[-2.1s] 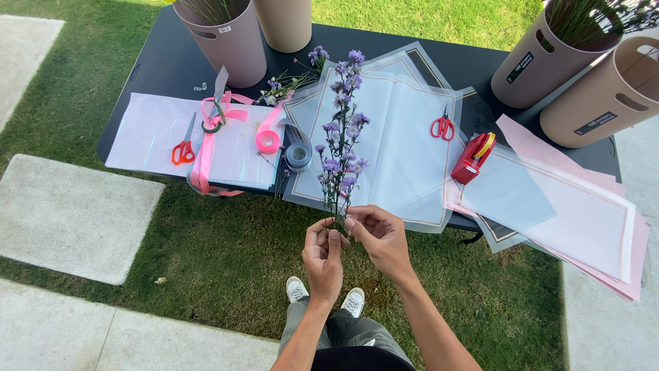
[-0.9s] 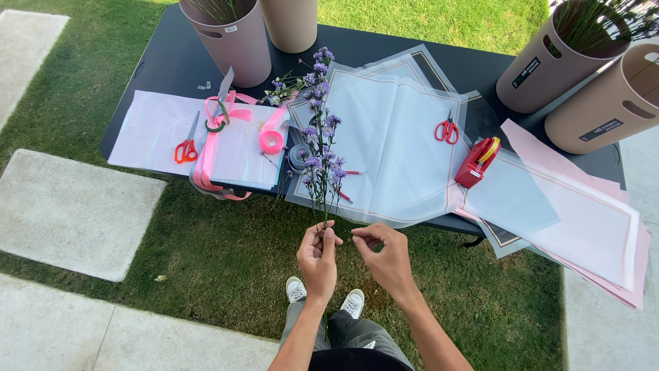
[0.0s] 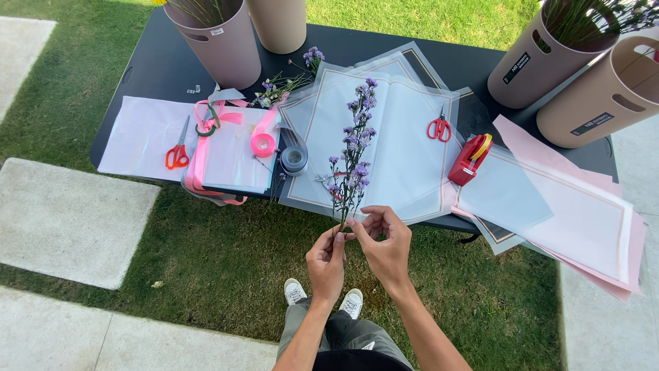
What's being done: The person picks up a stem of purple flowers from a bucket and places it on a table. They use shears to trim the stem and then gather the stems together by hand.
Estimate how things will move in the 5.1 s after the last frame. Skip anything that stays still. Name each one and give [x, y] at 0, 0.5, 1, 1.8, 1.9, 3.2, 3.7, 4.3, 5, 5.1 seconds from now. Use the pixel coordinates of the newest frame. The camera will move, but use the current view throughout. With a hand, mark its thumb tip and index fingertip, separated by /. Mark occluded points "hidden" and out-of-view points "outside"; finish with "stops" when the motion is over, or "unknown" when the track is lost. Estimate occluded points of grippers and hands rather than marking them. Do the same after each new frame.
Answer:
purple flower stem: [351, 172] [360, 169] [361, 168] [355, 164] [358, 166] [285, 137] [268, 135] [244, 115] [243, 101] [243, 105]
left hand: [339, 235]/[346, 227] [347, 235]/[348, 228] [350, 235]/[353, 227] [346, 232]/[348, 227] [346, 232]/[347, 228] [276, 204]/[279, 200] [260, 201]/[263, 198] [242, 186]/[248, 183] [242, 173]/[248, 171] [243, 175]/[249, 174]
right hand: [350, 219]/[363, 208] [354, 213]/[355, 212] [353, 220]/[355, 216] [355, 215]/[354, 213] [356, 214]/[354, 212] [283, 180]/[282, 181] [272, 181]/[268, 182] [240, 181]/[237, 179] [263, 185]/[260, 190] [273, 199]/[270, 205]

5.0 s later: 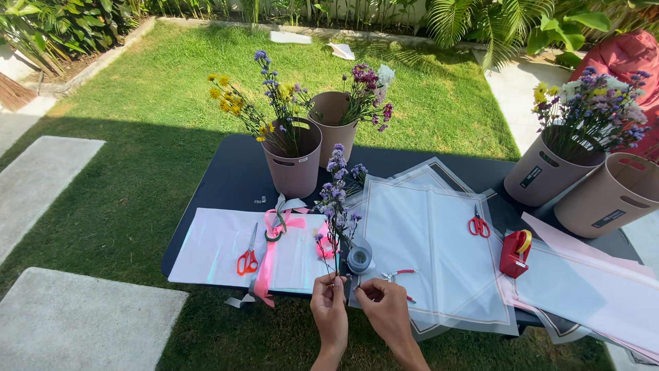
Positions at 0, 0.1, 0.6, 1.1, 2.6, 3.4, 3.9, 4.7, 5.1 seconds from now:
purple flower stem: [336, 214] [334, 217] [358, 237] [362, 238] [353, 247] [382, 242] [386, 242] [372, 236] [391, 238]
left hand: [336, 279]/[340, 276] [336, 280]/[339, 279] [352, 298]/[354, 297] [359, 297]/[360, 295] [348, 306]/[348, 304] [370, 303]/[368, 302] [375, 305]/[378, 305] [369, 297]/[369, 297] [378, 302]/[376, 300]
right hand: [359, 290]/[357, 295] [363, 304]/[360, 309] [361, 282]/[363, 279] [371, 281]/[370, 281] [359, 312]/[356, 305] [380, 279]/[378, 274] [383, 273]/[379, 277] [386, 281]/[388, 283] [393, 257]/[392, 255]

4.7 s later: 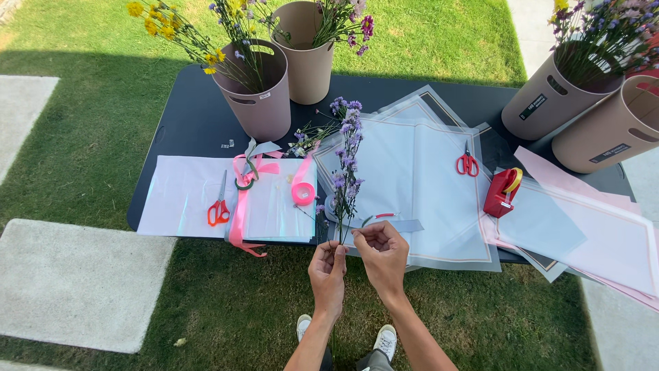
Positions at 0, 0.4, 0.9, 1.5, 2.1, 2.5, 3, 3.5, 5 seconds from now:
purple flower stem: [345, 183] [363, 187] [361, 183] [328, 185] [343, 205] [373, 205] [376, 202] [367, 195] [393, 205]
left hand: [341, 247]/[341, 246] [349, 252]/[348, 249] [350, 249]/[349, 247] [331, 243]/[334, 241] [341, 264]/[333, 250] [364, 267]/[361, 254] [370, 267]/[368, 256] [359, 260]/[358, 250] [369, 267]/[366, 256]
right hand: [356, 233]/[358, 235] [362, 209]/[361, 206] [356, 213]/[353, 219] [362, 241]/[360, 239] [359, 272]/[357, 266] [373, 243]/[374, 242] [377, 244]/[379, 242] [378, 268]/[378, 265] [392, 239]/[399, 227]

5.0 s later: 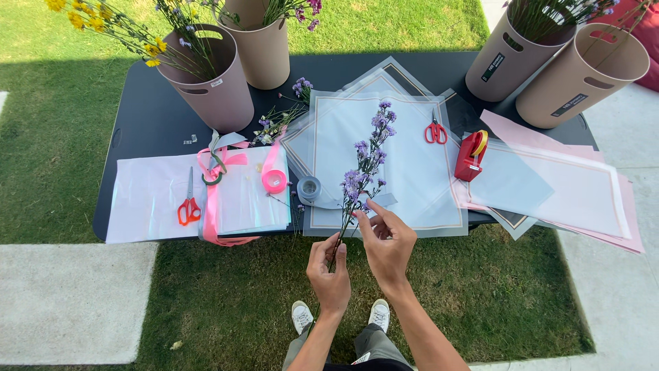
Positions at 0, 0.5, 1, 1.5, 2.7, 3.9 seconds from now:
purple flower stem: [358, 180] [358, 181] [348, 178] [344, 177] [350, 188] [422, 167]
left hand: [342, 245]/[339, 234] [343, 247]/[340, 236] [338, 243]/[335, 233] [336, 242]/[333, 232] [346, 249]/[345, 241] [415, 249]/[404, 236]
right hand: [358, 214]/[366, 201] [352, 220]/[352, 219] [355, 228]/[355, 226] [359, 248]/[357, 242] [373, 263]/[372, 256] [432, 233]/[427, 235]

